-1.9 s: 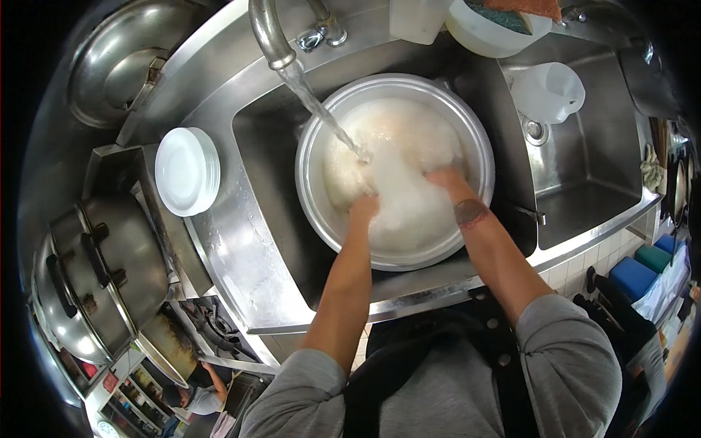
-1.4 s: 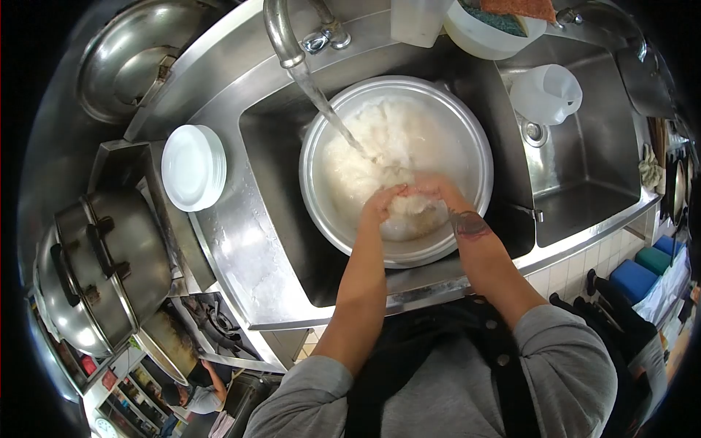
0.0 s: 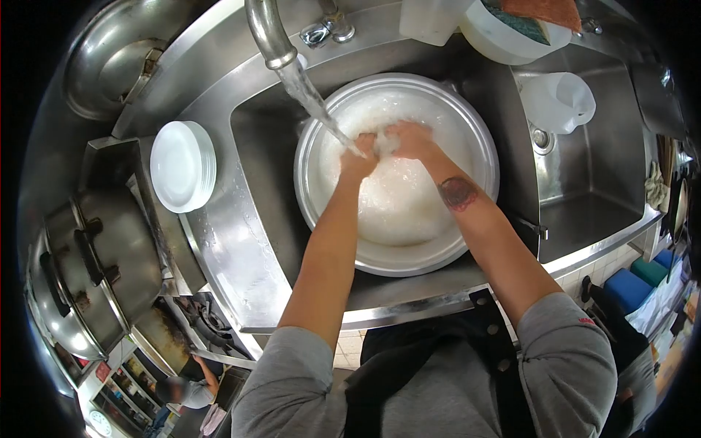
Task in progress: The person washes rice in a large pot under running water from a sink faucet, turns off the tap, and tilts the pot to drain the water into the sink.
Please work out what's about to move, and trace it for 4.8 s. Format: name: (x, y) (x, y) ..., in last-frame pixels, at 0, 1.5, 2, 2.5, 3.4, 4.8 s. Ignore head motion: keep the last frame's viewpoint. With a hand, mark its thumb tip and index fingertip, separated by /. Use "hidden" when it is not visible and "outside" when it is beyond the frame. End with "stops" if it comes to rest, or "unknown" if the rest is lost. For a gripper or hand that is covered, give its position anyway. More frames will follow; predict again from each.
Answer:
left hand: (376, 150)/(370, 136) (380, 144)/(378, 133) (370, 178)/(351, 173) (397, 205)/(398, 201) (371, 186)/(374, 185) (370, 184)/(358, 190)
right hand: (394, 151)/(394, 134) (383, 147)/(389, 126) (418, 155)/(431, 149) (418, 197)/(420, 197) (398, 181)/(401, 158) (427, 178)/(436, 178)

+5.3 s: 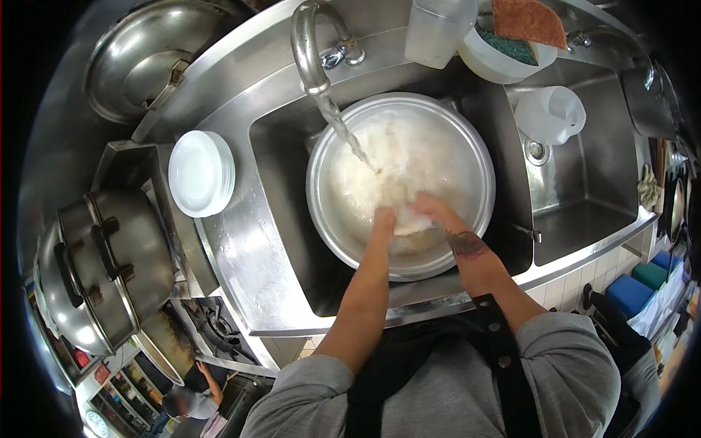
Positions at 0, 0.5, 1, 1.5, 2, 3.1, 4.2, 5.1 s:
white rice: (399, 186) (396, 189) (389, 187) (391, 191) (394, 203) stops
left hand: (398, 208)/(397, 205) (365, 189)/(359, 189) (369, 185)/(371, 191) (401, 247)/(388, 235) (357, 168)/(364, 167) (393, 191)/(380, 179) (333, 234)/(327, 239) (350, 248)/(341, 253)
right hand: (407, 209)/(411, 209) (410, 179)/(416, 158) (381, 194)/(390, 187) (347, 168)/(348, 143) (358, 155)/(366, 152) (334, 77)/(329, 72) (321, 65)/(319, 60) (468, 143)/(463, 121)

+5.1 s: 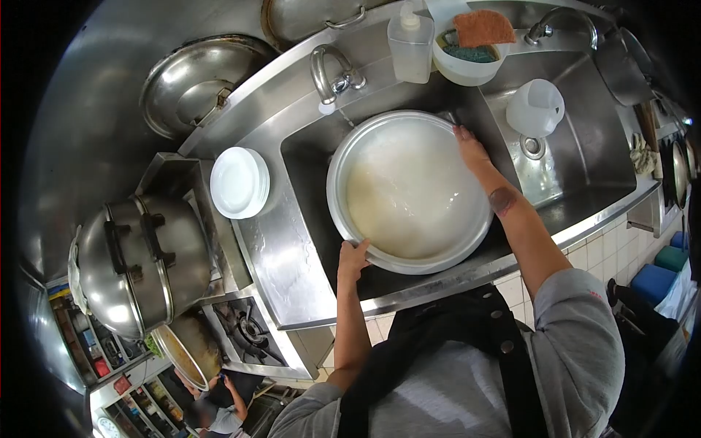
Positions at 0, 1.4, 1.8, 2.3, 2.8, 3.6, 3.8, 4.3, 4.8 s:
white rice: (401, 197) (407, 201) (407, 200) (408, 199) (410, 197) (414, 193) stops
left hand: (367, 238)/(360, 246) (390, 239)/(375, 247) (391, 235)/(377, 244) (396, 230)/(382, 240) (396, 230)/(380, 240) (405, 226)/(389, 238) stops
right hand: (463, 144)/(455, 126) (455, 140)/(449, 129) (454, 139)/(449, 131) (454, 137)/(450, 130) (454, 138)/(449, 129) (448, 135)/(450, 137) (451, 138)/(447, 130) (449, 139)/(447, 132) (455, 143)/(445, 131)

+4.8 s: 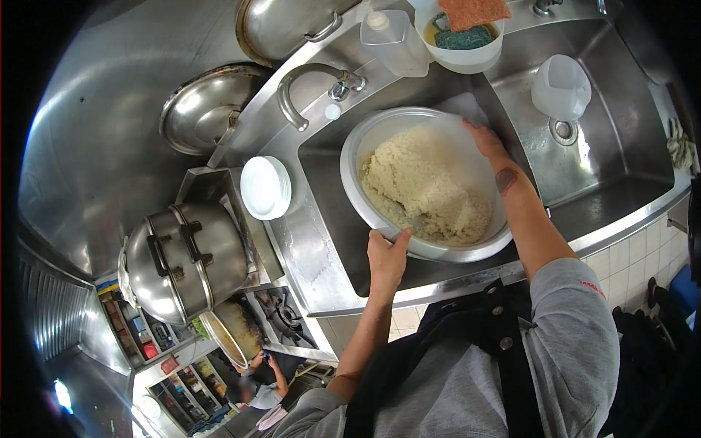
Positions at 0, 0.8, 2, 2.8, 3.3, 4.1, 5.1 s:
white rice: (424, 188) (425, 186) (428, 183) (433, 185) (423, 200) stops
left hand: (406, 230)/(393, 240) (408, 229)/(394, 236) (413, 229)/(398, 234) (395, 254)/(395, 255) (364, 191)/(354, 183) (307, 117)/(301, 112) (380, 133)/(387, 141)
right hand: (476, 132)/(465, 119) (469, 128)/(468, 121) (468, 128)/(466, 122) (480, 129)/(468, 110) (492, 243)/(493, 223) (513, 326)/(518, 314) (500, 329)/(504, 318)

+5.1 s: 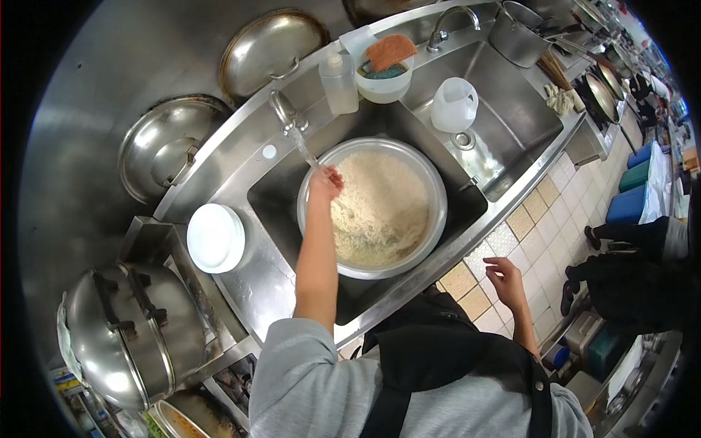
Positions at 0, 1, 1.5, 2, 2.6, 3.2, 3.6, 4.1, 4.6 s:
white rice: (378, 209) (368, 203) stops
left hand: (324, 165)/(332, 169) (360, 228)/(370, 236) (363, 215)/(367, 222) (351, 223)/(343, 224) (361, 214)/(364, 224) (360, 235)/(350, 242) (376, 223)/(388, 224) (353, 213)/(349, 210) (360, 216)/(367, 215)
right hand: (489, 272)/(487, 262) (381, 189)/(379, 169) (370, 221)/(367, 212) (360, 186)/(353, 173) (371, 218)/(368, 205) (389, 192)/(393, 175) (384, 216)/(392, 216) (369, 203)/(368, 192) (375, 213)/(379, 199)

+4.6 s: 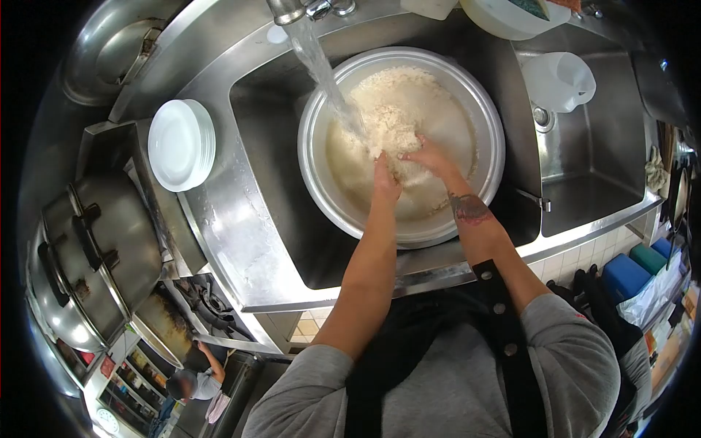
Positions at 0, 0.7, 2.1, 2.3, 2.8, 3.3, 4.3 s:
left hand: (383, 151)/(392, 150) (365, 161)/(357, 150) (349, 163)/(337, 155) (364, 159)/(358, 158) (380, 138)/(382, 144) (349, 107)/(347, 102) (355, 132)/(356, 119)
right hand: (403, 156)/(415, 136) (427, 129)/(429, 114) (422, 127)/(433, 103) (425, 138)/(437, 117) (392, 151)/(402, 136) (434, 110)/(446, 96) (372, 102)/(377, 101)

